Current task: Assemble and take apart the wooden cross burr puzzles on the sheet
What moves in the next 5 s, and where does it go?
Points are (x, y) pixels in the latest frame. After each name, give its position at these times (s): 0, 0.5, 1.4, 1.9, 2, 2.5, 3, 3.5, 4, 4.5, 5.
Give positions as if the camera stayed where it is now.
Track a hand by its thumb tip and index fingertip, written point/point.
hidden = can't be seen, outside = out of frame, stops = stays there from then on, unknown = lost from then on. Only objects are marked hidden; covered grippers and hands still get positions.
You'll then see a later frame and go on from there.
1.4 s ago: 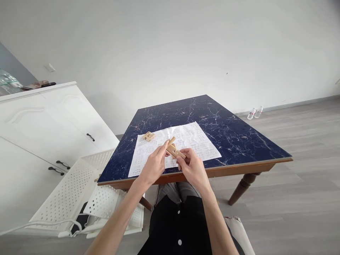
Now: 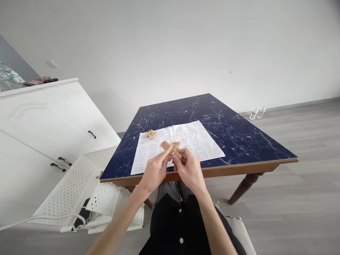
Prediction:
brown wooden cross puzzle bar with crosspiece: (173, 147) (171, 144) (172, 145) (172, 145) (172, 145) (172, 145) (171, 144) (169, 145) (158, 151) (156, 153) (155, 152)
brown slotted wooden puzzle plank: (170, 149) (174, 151) (171, 150) (173, 150) (173, 150) (173, 151) (172, 150) (170, 149) (175, 149) (173, 143) (161, 150)
left hand: (171, 158)/(175, 144) (166, 154)/(167, 140) (168, 156)/(169, 143) (169, 155)/(167, 142) (169, 156)/(168, 142) (169, 157)/(167, 141) (168, 156)/(168, 141) (164, 152)/(158, 138) (151, 143)/(162, 144) (150, 146)/(161, 148) (153, 155)/(159, 149)
right hand: (173, 155)/(174, 157) (173, 154)/(174, 155) (172, 154)/(172, 154) (173, 154)/(172, 154) (174, 155)/(173, 154) (173, 154)/(172, 155) (174, 155)/(172, 151) (171, 154)/(169, 150) (178, 148)/(179, 149) (177, 146)/(179, 150) (165, 153)/(165, 164)

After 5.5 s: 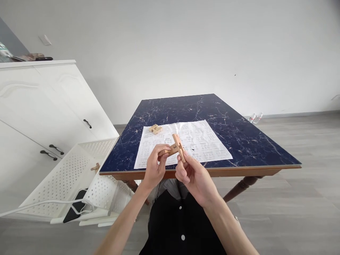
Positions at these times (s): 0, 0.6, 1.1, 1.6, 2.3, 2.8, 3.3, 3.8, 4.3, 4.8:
brown wooden cross puzzle bar with crosspiece: (171, 150) (175, 154) (181, 160) (184, 167) (201, 136) (215, 119) stops
brown slotted wooden puzzle plank: (178, 147) (180, 150) (175, 159) (178, 162) (198, 134) (213, 120) (216, 121) stops
pale notched wooden puzzle block: (152, 129) (152, 129) (152, 129) (152, 129) (152, 129) (152, 129) (164, 135) (179, 144) (178, 148) (170, 144)
pale notched wooden puzzle block: (155, 129) (155, 129) (155, 129) (155, 129) (155, 129) (155, 128) (157, 126) (183, 143) (183, 147) (181, 148)
pale notched wooden puzzle block: (158, 129) (158, 129) (158, 129) (158, 129) (158, 129) (159, 128) (159, 127) (186, 143) (187, 147) (185, 148)
left hand: (166, 153)/(170, 150) (170, 156)/(173, 152) (152, 146)/(174, 142) (154, 151)/(183, 153) (151, 138)/(161, 138) (157, 133)/(149, 126) (163, 128)/(155, 121) (194, 150)/(185, 134) (187, 155)/(178, 137) (174, 147)/(171, 139)
right hand: (183, 150)/(179, 161) (183, 155)/(178, 166) (175, 168)/(174, 181) (183, 173)/(181, 188) (202, 140)/(197, 150) (211, 125)/(212, 123) (217, 129)/(218, 130) (198, 142)/(196, 144) (196, 147)/(194, 146) (187, 154)/(185, 150)

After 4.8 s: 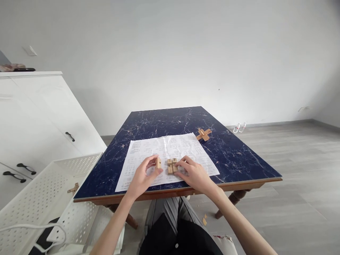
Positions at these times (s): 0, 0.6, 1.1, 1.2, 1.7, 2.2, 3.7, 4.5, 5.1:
pale notched wooden puzzle block: (158, 164) (158, 172) (166, 166) (169, 168) (172, 167) (159, 159) (155, 160) stops
pale notched wooden puzzle block: (170, 166) (170, 166) (170, 166) (170, 166) (170, 166) (170, 166) (169, 172) (168, 179) (172, 177)
pale notched wooden puzzle block: (175, 166) (190, 167) (184, 171) (185, 171) (186, 169) (192, 164) (187, 174) (192, 169) (181, 175)
left hand: (163, 167)/(160, 157) (155, 162)/(163, 171) (167, 167)/(172, 174) (171, 168)/(176, 171) (176, 173)/(179, 168) (161, 165)/(160, 157) (166, 171)/(169, 172) (172, 169)/(174, 167) (178, 175)/(179, 174)
right hand: (176, 173)/(175, 169) (195, 167)/(194, 160) (190, 168)/(184, 179) (191, 168)/(184, 178) (193, 167)/(187, 175) (196, 165)/(190, 168) (193, 177)/(183, 184) (197, 171)/(190, 179) (184, 176)/(179, 173)

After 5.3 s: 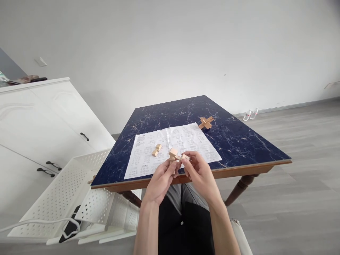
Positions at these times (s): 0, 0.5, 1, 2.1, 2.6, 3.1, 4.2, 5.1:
pale notched wooden puzzle block: (173, 161) (177, 162) (176, 156) (175, 160) (175, 161) (175, 161) (178, 172) (132, 160)
pale notched wooden puzzle block: (178, 155) (178, 157) (175, 156) (174, 159) (176, 158) (175, 158) (176, 166) (130, 157)
left hand: (178, 160)/(182, 165) (187, 165)/(187, 161) (181, 161)/(184, 152) (182, 167)/(185, 167) (180, 167)/(184, 162) (181, 168)/(186, 164) (183, 187)/(179, 161) (138, 158)/(134, 156)
right hand: (184, 159)/(182, 158) (183, 159)/(179, 157) (182, 160)/(182, 157) (180, 163)/(180, 161) (181, 160)/(180, 159) (182, 157)/(182, 163) (181, 159)/(184, 173) (158, 158)/(160, 148)

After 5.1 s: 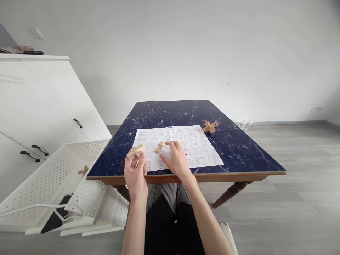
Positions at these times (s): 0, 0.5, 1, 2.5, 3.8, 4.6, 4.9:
pale notched wooden puzzle block: (159, 147) (171, 146) (188, 153) (200, 170) (187, 169) (181, 169) (180, 168)
pale notched wooden puzzle block: (137, 154) (147, 152) (170, 159) (189, 170) (178, 177) (178, 175) (177, 173)
pale notched wooden puzzle block: (135, 151) (145, 150) (168, 153) (186, 163) (176, 168) (175, 167) (174, 165)
left hand: (145, 153)/(139, 150) (155, 156)/(145, 147) (181, 166)/(167, 148) (194, 181)/(189, 157) (183, 195)/(182, 162) (186, 190)/(182, 160) (184, 189)/(181, 162)
right hand: (161, 155)/(164, 145) (165, 151)/(173, 141) (192, 150)/(190, 162) (198, 169)/(199, 163) (188, 172)/(194, 184) (187, 164)/(198, 182) (185, 162)/(196, 179)

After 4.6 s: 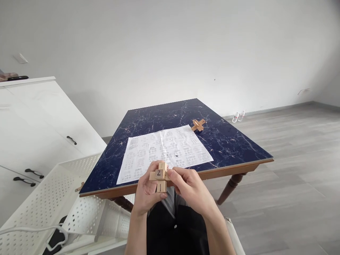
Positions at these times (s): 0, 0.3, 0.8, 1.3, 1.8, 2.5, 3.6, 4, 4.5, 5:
pale notched wooden puzzle block: (164, 175) (163, 174) (172, 160) (206, 137) (207, 133) stops
pale notched wooden puzzle block: (162, 181) (161, 179) (172, 162) (206, 137) stops
pale notched wooden puzzle block: (159, 174) (158, 172) (173, 158) (205, 135) (206, 132) stops
left hand: (168, 195)/(167, 165) (166, 194)/(166, 167) (162, 171)/(161, 153) (155, 161)/(154, 159) (143, 158)/(140, 155) (128, 152)/(124, 147) (128, 152)/(125, 146) (127, 152)/(124, 146) (128, 150)/(123, 143) (154, 138)/(154, 131)
right hand: (169, 169)/(182, 185) (168, 167)/(181, 182) (175, 158)/(179, 174) (203, 135)/(204, 146) (205, 141)/(207, 150) (203, 143)/(206, 151) (204, 143)/(206, 151) (203, 142)/(206, 151) (200, 143)/(202, 152) (200, 137)/(202, 146)

